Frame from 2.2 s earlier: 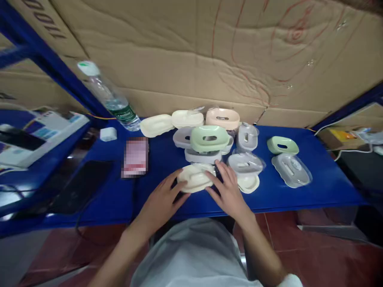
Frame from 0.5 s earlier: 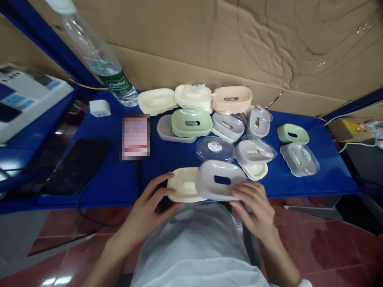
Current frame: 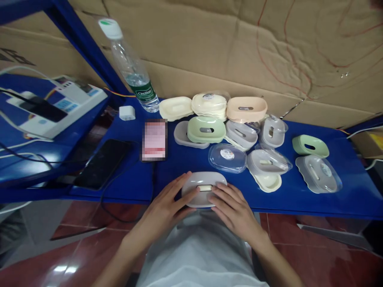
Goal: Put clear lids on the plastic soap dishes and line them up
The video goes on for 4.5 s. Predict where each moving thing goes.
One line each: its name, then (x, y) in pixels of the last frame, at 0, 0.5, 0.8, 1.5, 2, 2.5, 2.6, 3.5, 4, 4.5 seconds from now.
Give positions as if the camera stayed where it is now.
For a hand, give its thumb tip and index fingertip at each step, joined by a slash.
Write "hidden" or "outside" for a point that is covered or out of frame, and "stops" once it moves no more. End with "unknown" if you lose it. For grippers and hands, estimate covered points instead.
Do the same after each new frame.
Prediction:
cream soap dish base: (205, 189) (219, 193) (343, 173) hidden hidden hidden hidden hidden hidden hidden
gray slotted soap dish: (204, 189) (218, 196) (365, 179) (348, 172) (355, 172) (355, 172) (355, 172) (351, 171) (380, 176) (206, 177)
gray soap dish with clear lid: (318, 174) (318, 174) (318, 174) (318, 174) (301, 167) (320, 171) (324, 171) (328, 169) stops
left hand: (191, 206)/(200, 190) (196, 212)/(201, 186) (201, 192)/(207, 174) (200, 191)/(205, 179) (201, 191)/(205, 179) (201, 191)/(205, 179) (201, 191)/(205, 179) (200, 191)/(205, 180) (201, 195)/(207, 178) (191, 193)/(196, 187)
right hand: (215, 207)/(208, 200) (231, 211)/(227, 202) (343, 195)/(355, 197) (342, 171)/(349, 181) (304, 175)/(312, 162) (322, 176)/(329, 165) (323, 171)/(329, 160) (353, 172)/(347, 168) (352, 193)/(372, 186) (220, 192)/(212, 179)

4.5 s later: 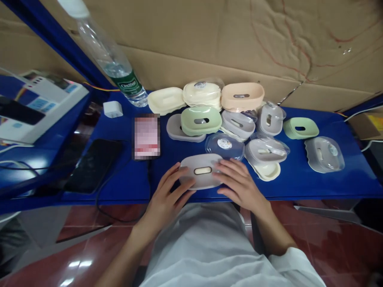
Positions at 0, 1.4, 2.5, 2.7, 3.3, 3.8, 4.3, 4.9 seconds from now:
gray slotted soap dish: (202, 171) (209, 177) (208, 173) (207, 172) (310, 166) (305, 165) (303, 159) (303, 159)
clear lid with sticker: (225, 146) (230, 145) (208, 169) (207, 169) (328, 168) (308, 163) (307, 157) (307, 157)
green slotted soap dish: (201, 120) (201, 120) (201, 120) (201, 120) (201, 120) (201, 120) (205, 119) (206, 168)
gray slotted soap dish: (264, 152) (264, 152) (264, 152) (264, 152) (264, 152) (264, 152) (264, 152) (274, 151)
left hand: (189, 188)/(194, 182) (196, 195)/(195, 176) (196, 188)/(193, 168) (195, 189)/(191, 166) (188, 183)/(192, 169) (216, 175)/(224, 156) (202, 136)/(204, 120) (198, 185)/(206, 175)
right hand: (218, 185)/(209, 173) (237, 162)/(235, 146) (216, 189)/(209, 175) (216, 189)/(208, 172) (299, 185)/(330, 172) (296, 174)/(318, 167) (228, 182)/(225, 166) (268, 169)/(268, 156)

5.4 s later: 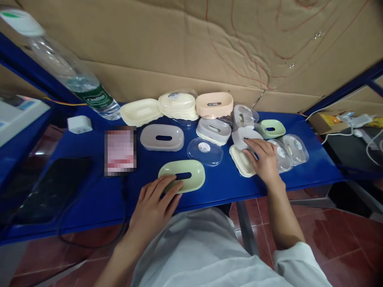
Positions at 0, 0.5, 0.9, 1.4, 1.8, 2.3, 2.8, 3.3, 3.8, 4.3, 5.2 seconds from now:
green slotted soap dish: (182, 176) (182, 177) (196, 187) (206, 179) (201, 180) (196, 181) (194, 182) (193, 183) (192, 184) stops
cream soap dish base: (242, 161) (237, 172) (217, 178) (206, 180) (200, 180) (194, 182) (192, 182) (190, 183) (189, 184) (189, 183) hidden
gray slotted soap dish: (246, 139) (237, 166) (237, 166) (237, 166) (237, 166) (229, 167) (192, 179) (231, 165) (239, 163) stops
clear lid with sticker: (250, 126) (245, 142) (245, 142) (245, 142) (245, 142) (245, 142) (245, 142) (245, 142) (243, 138) (245, 136) (188, 180)
left hand: (177, 193)/(183, 184) (176, 196)/(180, 186) (186, 207)/(190, 197) (198, 198)/(205, 189) (189, 201)/(199, 191) (184, 199)/(183, 179) (183, 198)/(177, 173) (184, 199)/(183, 193) (185, 199)/(183, 195) (184, 198)/(183, 189) (185, 199)/(181, 180)
right hand: (245, 150)/(244, 142) (240, 189)/(237, 181) (217, 204)/(211, 201) (215, 199)/(213, 177) (211, 197)/(207, 178) (236, 186)/(233, 174) (207, 197)/(198, 188) (244, 182)/(238, 170) (250, 148)/(243, 145) (257, 146)/(254, 145) (203, 188)/(195, 167)

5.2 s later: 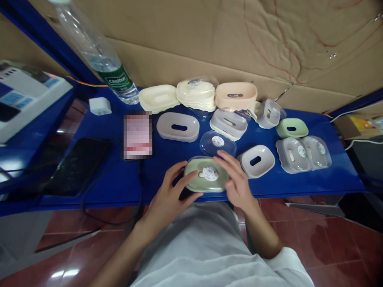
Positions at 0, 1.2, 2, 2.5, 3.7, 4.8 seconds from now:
green slotted soap dish: (206, 176) (208, 174) (286, 180) (282, 161) (279, 156) (279, 156)
gray slotted soap dish: (256, 161) (256, 161) (256, 161) (250, 162) (211, 171) (211, 172)
clear lid with sticker: (207, 172) (210, 172) (299, 187) (286, 159) (283, 154) (283, 154)
cream soap dish base: (226, 134) (226, 134) (226, 134) (226, 134) (226, 134) (235, 133)
left hand: (197, 190)/(197, 172) (196, 188)/(190, 162) (199, 189)/(207, 182) (239, 192)/(248, 177) (198, 188)/(198, 182) (197, 187)/(200, 181)
right hand: (220, 182)/(212, 160) (210, 194)/(204, 179) (281, 189)/(310, 179) (273, 168)/(293, 157) (237, 146)/(228, 132) (237, 135)/(236, 133)

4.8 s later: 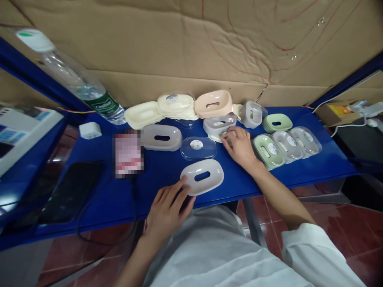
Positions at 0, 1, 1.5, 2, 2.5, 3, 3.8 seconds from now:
clear lid with sticker: (198, 148) (198, 148) (198, 148) (199, 150) (192, 167) (182, 173) (202, 174)
gray slotted soap dish: (202, 177) (203, 183) (197, 178) (182, 184) (189, 175) (187, 178) (203, 178)
cream soap dish base: (220, 137) (224, 182) (197, 179) (182, 183) (190, 174) hidden hidden
left hand: (191, 195)/(192, 188) (185, 200)/(189, 192) (185, 195)/(187, 187) (174, 202)/(172, 196) (187, 190)/(173, 165) (187, 193)/(175, 166) (187, 193)/(183, 172)
right hand: (224, 139)/(223, 137) (232, 194)/(225, 193) (212, 197)/(203, 183) (207, 174)/(203, 156) (208, 179)/(203, 165) (203, 192)/(187, 186) (209, 194)/(208, 168)

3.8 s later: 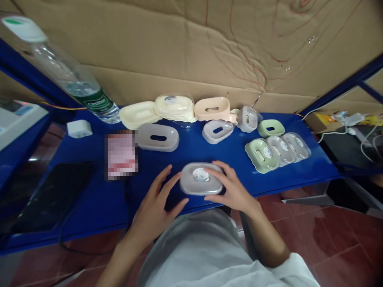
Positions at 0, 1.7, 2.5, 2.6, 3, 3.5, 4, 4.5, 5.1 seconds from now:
clear lid with sticker: (202, 177) (260, 154) stops
gray slotted soap dish: (201, 181) (257, 157) stops
green slotted soap dish: (271, 128) (273, 119) (186, 178) (186, 178) (184, 178) (185, 177) (152, 175) (187, 178) (190, 177)
cream soap dish base: (139, 114) (139, 114) (139, 114) (138, 114) (139, 113) (130, 95) (198, 162) (195, 168) (191, 176)
left hand: (183, 196)/(180, 174) (181, 192)/(183, 180) (180, 195)/(189, 182) (180, 195)/(188, 185) (179, 194)/(187, 186) (180, 194)/(188, 185) (150, 196)/(151, 187) (196, 195)/(198, 187) (182, 197)/(195, 187)
right hand: (206, 197)/(206, 170) (271, 116)/(275, 118) (162, 130)/(153, 131) (146, 121)/(147, 121) (155, 117)/(154, 121) (141, 110)/(145, 111) (204, 175)/(198, 174) (210, 188)/(201, 172) (211, 186)/(200, 178)

